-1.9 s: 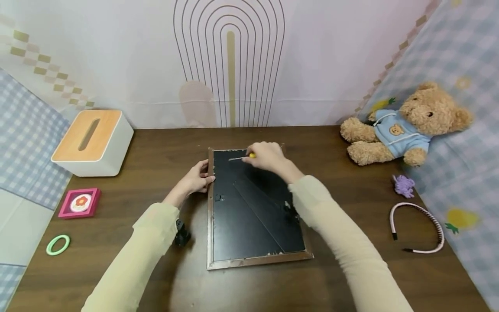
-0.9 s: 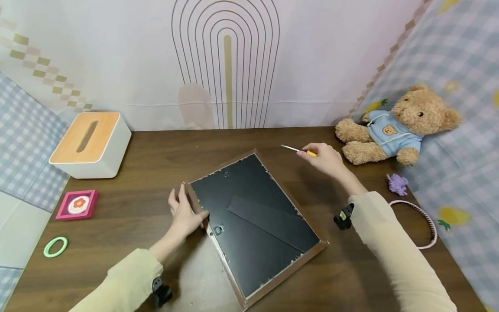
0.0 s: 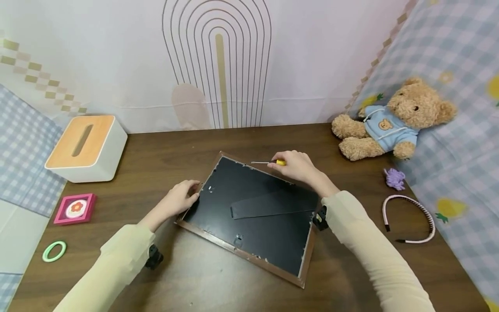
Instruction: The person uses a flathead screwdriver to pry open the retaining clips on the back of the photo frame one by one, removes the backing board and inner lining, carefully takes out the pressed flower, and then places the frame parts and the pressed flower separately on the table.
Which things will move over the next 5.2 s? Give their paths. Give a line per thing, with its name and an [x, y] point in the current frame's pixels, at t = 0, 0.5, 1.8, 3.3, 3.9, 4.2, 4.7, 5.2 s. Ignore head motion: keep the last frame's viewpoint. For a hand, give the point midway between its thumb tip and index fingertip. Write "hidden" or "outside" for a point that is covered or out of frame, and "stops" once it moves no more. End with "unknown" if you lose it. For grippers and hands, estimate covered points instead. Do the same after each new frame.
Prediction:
yellow-handled screwdriver: [277, 162] [260, 162] [217, 172] [215, 172] [273, 168] [311, 163] [332, 182] [344, 198]
brown wooden photo frame: [253, 215] [248, 202] [252, 199] [252, 199] [252, 201] [249, 205] [246, 218] [244, 216]
black backing board: [253, 214] [249, 200] [252, 198] [252, 198] [253, 199] [249, 204] [246, 216] [245, 214]
left hand: [200, 188] [190, 203] [198, 183] [199, 183] [199, 183] [204, 175] [210, 163] [196, 216]
right hand: [272, 164] [257, 165] [214, 176] [216, 176] [270, 169] [308, 163] [328, 176] [343, 191]

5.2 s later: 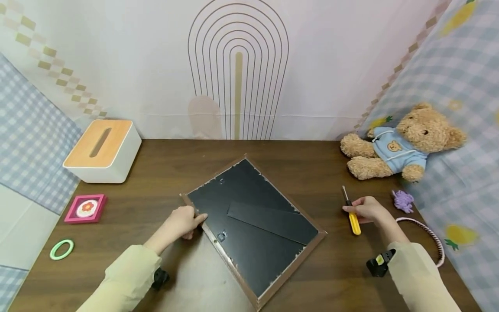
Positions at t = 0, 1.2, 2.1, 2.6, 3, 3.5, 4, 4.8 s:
yellow-handled screwdriver: [352, 215] [358, 226] stops
brown wooden photo frame: [251, 226] [248, 205] stops
black backing board: [251, 224] [248, 204] [245, 202] [245, 202] [245, 200] [245, 199] [245, 189] [265, 190]
left hand: [203, 223] [209, 170] [208, 194] stops
right hand: [350, 208] [350, 203] [261, 210] [265, 210] [263, 210] [265, 210] [267, 206] [292, 197]

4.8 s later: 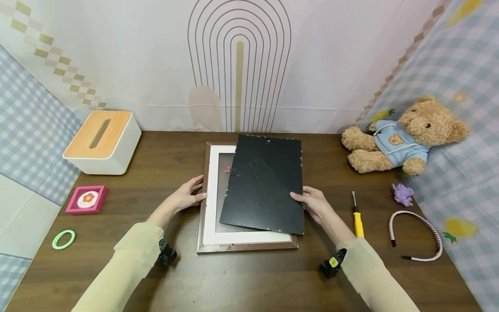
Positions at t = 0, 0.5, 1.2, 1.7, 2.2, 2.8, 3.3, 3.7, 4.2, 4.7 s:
brown wooden photo frame: [246, 198] [246, 197] [219, 204] [220, 204] [228, 203] stops
black backing board: [265, 184] [281, 179] [311, 176] [316, 174] stops
white inner frame mat: [246, 195] [246, 195] [219, 201] [220, 201] [228, 201] stops
pink pressed flower sprig: hidden hidden [224, 193] [225, 192] [232, 191] stops
branched pink pressed flower sprig: [228, 172] [234, 176] [212, 184] [212, 183] [221, 182] stops
left hand: [207, 185] [208, 185] [181, 194] [181, 194] [190, 192] stops
right hand: [293, 190] [312, 184] [337, 177] [347, 180] [350, 180] [347, 183] [345, 195] [346, 201] [346, 196] [281, 191]

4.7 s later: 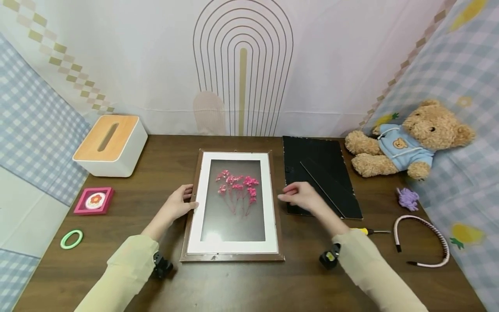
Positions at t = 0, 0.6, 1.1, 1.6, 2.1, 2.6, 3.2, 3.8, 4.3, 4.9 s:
pink pressed flower sprig: [252, 198] [251, 199] [295, 203] [326, 230] [330, 228] stops
pink pressed flower sprig: [249, 186] [249, 186] [249, 186] [249, 186] [249, 186] [249, 186] [244, 182] [290, 185] [314, 220] [316, 224]
right hand: [284, 194] [252, 206] [297, 210] [330, 236] [326, 218] [252, 194] [247, 191] [290, 194] [320, 233] [292, 210]

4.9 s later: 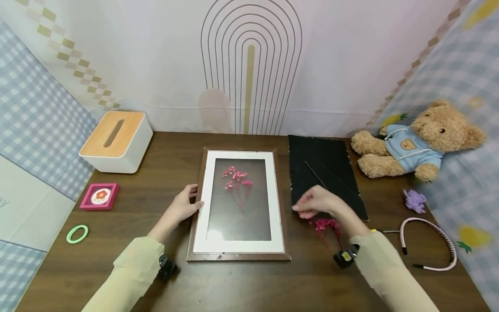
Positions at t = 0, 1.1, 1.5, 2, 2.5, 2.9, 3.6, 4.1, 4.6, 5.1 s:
pink pressed flower sprig: [247, 189] [245, 187] [247, 188] [259, 183] [308, 217] [316, 235] hidden hidden hidden [318, 244]
branched pink pressed flower sprig: [235, 179] [235, 179] [235, 179] [235, 179] [235, 179] [235, 179] [238, 177] [257, 182] [301, 221] [305, 226]
right hand: [297, 210] [245, 194] [249, 194] [259, 188] [310, 222] [321, 235] [246, 189] [267, 196] [311, 234] [303, 216]

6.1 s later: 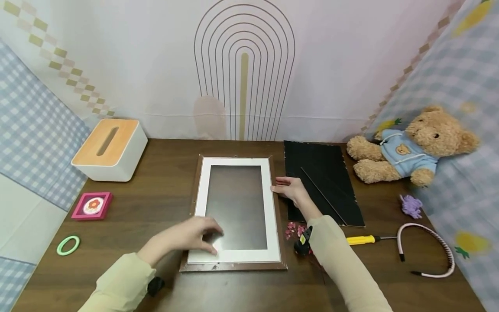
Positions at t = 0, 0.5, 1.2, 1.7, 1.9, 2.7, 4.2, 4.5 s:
brown wooden photo frame: [235, 211] [235, 211] [235, 211] [235, 211] [235, 211] [246, 221] [250, 222] [245, 221]
white inner frame mat: [235, 208] [235, 210] [226, 207] [192, 192] [180, 186] [173, 188] [167, 191] [167, 191]
left hand: [221, 239] [223, 262] [207, 254] [173, 235] [163, 227] [151, 228] [212, 207] [214, 201]
right hand: [275, 182] [275, 183] [276, 184] [282, 185] [283, 185] [288, 187] [289, 189] [288, 191]

